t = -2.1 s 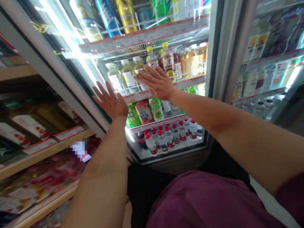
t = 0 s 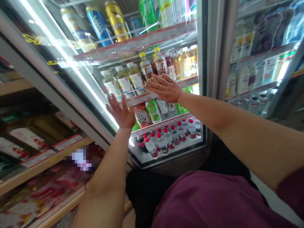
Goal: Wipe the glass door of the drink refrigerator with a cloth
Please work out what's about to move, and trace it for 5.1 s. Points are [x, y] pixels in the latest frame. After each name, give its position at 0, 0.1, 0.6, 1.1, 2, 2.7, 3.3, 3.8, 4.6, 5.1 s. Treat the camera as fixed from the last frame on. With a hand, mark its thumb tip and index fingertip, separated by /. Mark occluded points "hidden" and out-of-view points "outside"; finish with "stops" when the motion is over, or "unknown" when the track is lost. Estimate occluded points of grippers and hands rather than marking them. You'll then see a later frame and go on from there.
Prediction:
small beige cloth: [153, 84] [153, 82] [171, 70] [178, 74] [193, 72] [198, 62] [200, 56] [175, 82] [145, 85] [144, 92]
left hand: [134, 103]/[123, 93] [144, 104]/[138, 93] [148, 100]/[143, 88] [148, 100]/[142, 88] [148, 100]/[142, 88] [148, 100]/[142, 89] [148, 100]/[143, 88] [149, 100]/[143, 89] [143, 97]/[128, 85] [156, 98]/[154, 86]
right hand: [159, 94]/[145, 87] [160, 94]/[145, 88] [170, 85]/[161, 73] [177, 85]/[171, 72] [188, 83]/[187, 69] [192, 73]/[193, 58] [194, 68]/[195, 53] [174, 89]/[167, 79] [149, 93]/[137, 82] [162, 74]/[157, 58]

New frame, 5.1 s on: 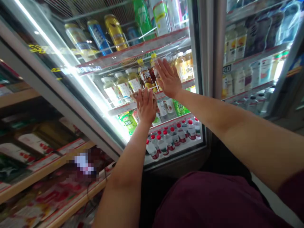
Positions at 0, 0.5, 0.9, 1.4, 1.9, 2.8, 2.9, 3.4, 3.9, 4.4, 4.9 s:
small beige cloth: [143, 97] [132, 96] [135, 100] [129, 98] [125, 88] [113, 81] [120, 86] [121, 88] [100, 91] [93, 88] [123, 84]
left hand: [154, 102]/[152, 91] [145, 101]/[142, 90] [147, 103]/[142, 92] [139, 99]/[134, 89] [135, 91]/[132, 83] [124, 89]/[121, 76] [130, 92]/[127, 81] [135, 94]/[128, 80] [117, 90]/[103, 80] [114, 88]/[96, 80] [136, 92]/[134, 79]
right hand: [159, 79]/[154, 65] [162, 86]/[157, 72] [162, 86]/[157, 73] [162, 87]/[157, 73] [162, 86]/[157, 73] [162, 86]/[157, 73] [162, 87]/[157, 73] [161, 86]/[157, 73] [162, 87]/[157, 73] stops

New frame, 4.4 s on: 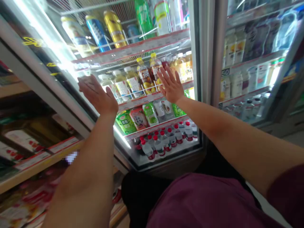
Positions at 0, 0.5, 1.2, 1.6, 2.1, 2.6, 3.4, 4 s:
small beige cloth: [88, 84] [121, 81] [128, 76] [121, 77] [122, 83] [116, 76] [125, 83] [110, 73]
left hand: [110, 85]/[91, 75] [133, 90]/[132, 77] [140, 88]/[140, 73] [133, 88]/[128, 72] [131, 92]/[128, 77] [132, 85]/[126, 72] [134, 91]/[134, 78] [126, 85]/[120, 68]
right hand: [161, 86]/[156, 72] [162, 86]/[156, 72] [161, 86]/[157, 72] [162, 87]/[157, 72] [156, 69]/[152, 50] stops

